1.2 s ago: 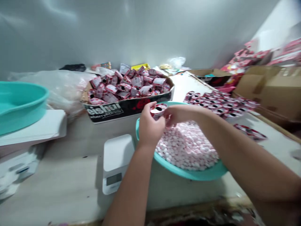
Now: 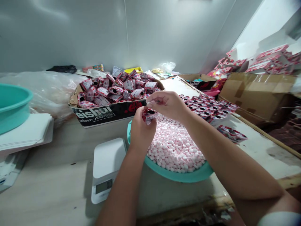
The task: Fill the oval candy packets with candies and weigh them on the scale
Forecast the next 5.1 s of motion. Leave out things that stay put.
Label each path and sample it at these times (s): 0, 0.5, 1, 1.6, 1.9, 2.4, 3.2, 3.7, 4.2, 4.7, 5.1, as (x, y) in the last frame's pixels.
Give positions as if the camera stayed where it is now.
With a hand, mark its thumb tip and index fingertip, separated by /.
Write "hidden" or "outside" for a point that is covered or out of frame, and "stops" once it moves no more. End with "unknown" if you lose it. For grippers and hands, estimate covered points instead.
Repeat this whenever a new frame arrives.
left hand: (153, 119)/(150, 110) (153, 118)/(147, 106) (152, 118)/(145, 106) (151, 116)/(138, 103) (151, 118)/(141, 104) (152, 120)/(146, 106) (152, 119)/(145, 106) (152, 120)/(144, 106) (152, 121)/(145, 106) stops
right hand: (147, 105)/(146, 103) (151, 99)/(150, 100) (148, 106)/(149, 111) (160, 134)/(152, 126) (160, 127)/(156, 124) (150, 109)/(150, 108) (153, 96)/(152, 102) (159, 140)/(154, 129) (161, 127)/(158, 125) (151, 106)/(152, 103) (146, 110)/(147, 104)

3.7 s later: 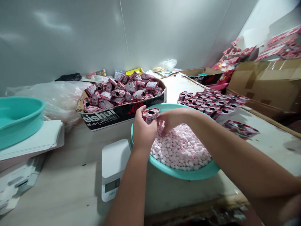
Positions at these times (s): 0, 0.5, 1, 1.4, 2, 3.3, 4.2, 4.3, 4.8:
right hand: (164, 139)/(157, 129) (164, 125)/(161, 124) (152, 106)/(154, 103) (147, 110)/(148, 105) (148, 105)/(148, 103) (157, 108)/(156, 109) (146, 113)/(148, 111) (147, 113)/(147, 110) (162, 120)/(156, 116)

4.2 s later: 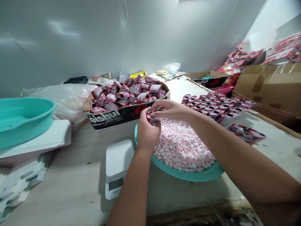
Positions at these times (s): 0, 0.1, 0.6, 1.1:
right hand: (150, 115)/(152, 113) (150, 115)/(151, 113) (165, 123)/(159, 118) unknown

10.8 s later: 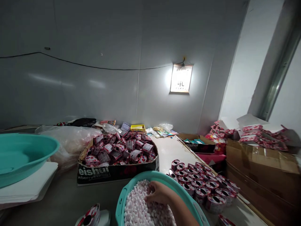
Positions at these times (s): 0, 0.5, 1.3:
right hand: (147, 201)/(149, 194) (145, 195)/(148, 195) (147, 202)/(148, 198)

